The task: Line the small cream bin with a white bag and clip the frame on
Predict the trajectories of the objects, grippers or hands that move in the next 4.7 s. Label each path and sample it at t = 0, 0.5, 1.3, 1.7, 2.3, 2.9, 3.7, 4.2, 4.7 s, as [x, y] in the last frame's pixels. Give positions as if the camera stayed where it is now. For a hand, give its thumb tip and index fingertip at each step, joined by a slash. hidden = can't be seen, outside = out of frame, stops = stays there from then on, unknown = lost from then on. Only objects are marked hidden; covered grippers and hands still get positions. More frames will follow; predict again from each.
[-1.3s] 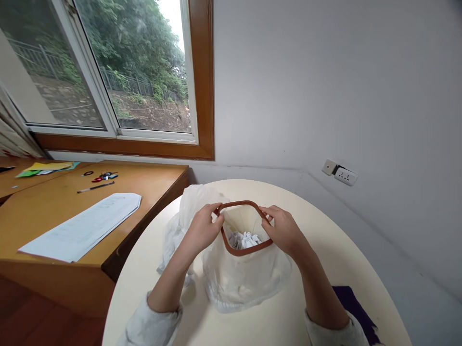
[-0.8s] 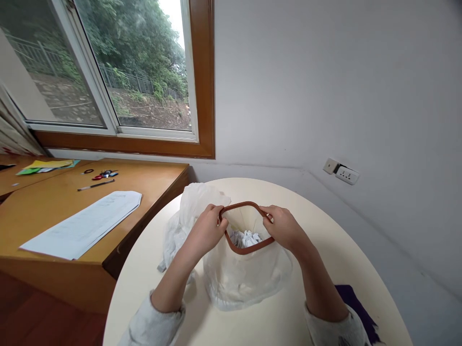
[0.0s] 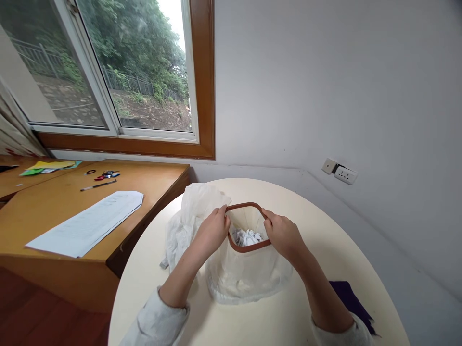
brown rectangular bin frame: [248, 227] [250, 225] [232, 188] stops
small cream bin: [248, 257] [245, 255] [231, 209] stops
white bag with paper scraps: [248, 263] [244, 262] [233, 218] [236, 215] stops
purple cloth: [352, 304] [352, 304] [352, 304] [352, 304] [292, 293] [229, 259] [233, 261] stops
left hand: [228, 213]/[230, 207] [204, 232]/[202, 216] [202, 243]/[200, 230] [204, 235]/[202, 225] [206, 238]/[210, 233] [206, 237]/[211, 233] outside/[240, 328] outside/[241, 323] outside/[242, 322]
right hand: [270, 219]/[262, 211] [251, 250]/[247, 237] [229, 203]/[228, 192] [300, 238]/[291, 231] [287, 305]/[282, 275] [216, 271]/[226, 247] outside/[267, 321] outside/[266, 320] unknown

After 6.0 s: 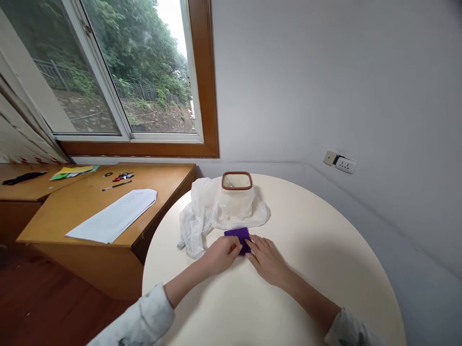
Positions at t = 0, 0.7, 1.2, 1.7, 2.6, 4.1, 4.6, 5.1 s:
brown rectangular bin frame: [237, 181] [237, 181] [237, 181] [237, 181] [237, 181] [258, 188] [260, 212] [255, 215]
small cream bin: [237, 199] [237, 199] [237, 199] [237, 199] [237, 199] [255, 208] [259, 237] [256, 241]
white bag with paper scraps: [241, 205] [241, 205] [241, 205] [241, 205] [241, 205] [257, 217] [263, 244] [261, 249]
purple cloth: [238, 239] [239, 240] [235, 242] [235, 242] [235, 242] [230, 242] [220, 239] [220, 239]
left hand: [241, 245]/[239, 255] [240, 227]/[241, 233] [236, 228]/[236, 234] [235, 228]/[238, 232] [235, 226]/[240, 227] [231, 226]/[236, 226] [251, 247]/[231, 209] [255, 259]/[232, 210]
right hand: [250, 253]/[246, 240] [254, 242]/[244, 237] [255, 243]/[247, 244] [257, 243]/[251, 247] [258, 240]/[250, 243] [257, 199]/[261, 201] [269, 233]/[271, 231] [269, 236]/[263, 234]

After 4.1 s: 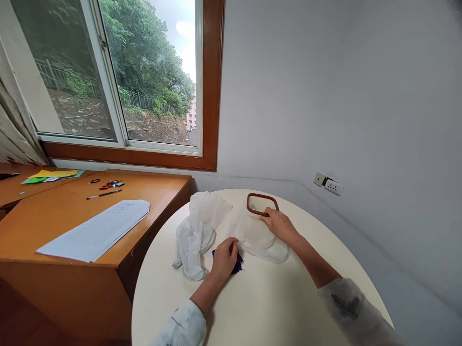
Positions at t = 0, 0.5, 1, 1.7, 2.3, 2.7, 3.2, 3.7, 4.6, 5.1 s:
brown rectangular bin frame: [263, 205] [270, 229] [270, 232] [277, 214] [296, 217] [294, 214] [297, 215] [304, 216] stops
small cream bin: [258, 225] [266, 255] [266, 259] [267, 259] [273, 252] [275, 245] [282, 244] [288, 263] stops
white bag with paper scraps: [260, 235] [267, 263] [267, 269] [268, 271] [271, 266] [273, 267] [273, 266] [268, 268] [273, 248] [276, 236]
left hand: [235, 244]/[240, 244] [257, 267]/[236, 225] [263, 280]/[238, 226] [262, 278]/[243, 228] [262, 278]/[242, 229] [261, 277]/[241, 229] [256, 264]/[244, 229] [237, 250]/[236, 246] [236, 214]/[235, 216] [217, 207]/[216, 206]
right hand: [262, 216]/[265, 218] [277, 252]/[279, 249] [280, 255]/[274, 253] [285, 229]/[280, 233] [293, 228]/[290, 228] [289, 225]/[288, 223] [296, 228]/[294, 224] [291, 260]/[286, 260] [310, 231]/[304, 220] [342, 229]/[331, 221]

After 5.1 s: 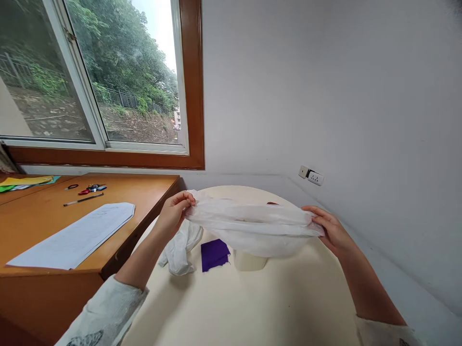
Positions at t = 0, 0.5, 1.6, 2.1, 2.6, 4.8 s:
small cream bin: [250, 258] [250, 258] [259, 249] [250, 226] [239, 214] [241, 210]
white bag with paper scraps: [254, 227] [256, 226] hidden [315, 168] [298, 202] [259, 271]
left hand: [194, 203]/[193, 202] [203, 214]/[201, 217] [253, 246]/[250, 239] [247, 228]/[241, 232] [249, 219]/[248, 194] [238, 289]/[262, 248]
right hand: [310, 215]/[302, 209] [304, 224]/[306, 233] unknown

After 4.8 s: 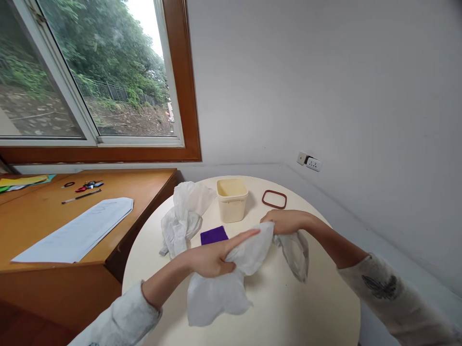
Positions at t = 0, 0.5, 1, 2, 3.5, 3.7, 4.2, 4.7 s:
white bag with paper scraps: [254, 255] [266, 235] [272, 266] [259, 259] [236, 245] [236, 248] [238, 252] [239, 257]
left hand: [234, 273]/[257, 233] [241, 256]/[233, 268] [248, 229]/[251, 216] [238, 238]/[240, 234] [237, 231]/[238, 230] [234, 233]/[239, 232] [240, 232]/[244, 237] [244, 239]/[245, 245]

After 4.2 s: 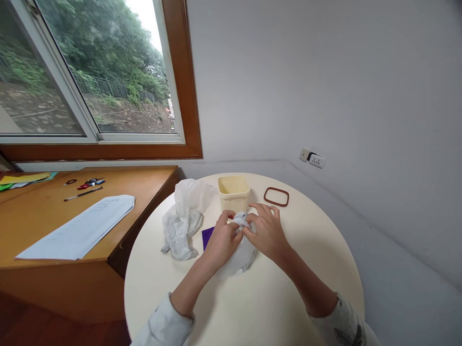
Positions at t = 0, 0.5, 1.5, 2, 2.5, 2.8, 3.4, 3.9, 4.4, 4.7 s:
white bag with paper scraps: [240, 251] [241, 256] [237, 263] [240, 265] [246, 265] [250, 266] [279, 200] [271, 170] stops
left hand: [242, 230]/[246, 235] [247, 238]/[247, 244] [245, 233]/[244, 241] [241, 228]/[248, 232] [247, 233]/[250, 231] [251, 238]/[253, 240] [237, 233]/[237, 236] stops
right hand: [249, 225]/[247, 228] [254, 224]/[247, 226] [243, 231]/[236, 233] [243, 235]/[239, 236] [247, 240]/[242, 219] [250, 244]/[246, 232] [286, 184]/[287, 180] [278, 160]/[281, 156] stops

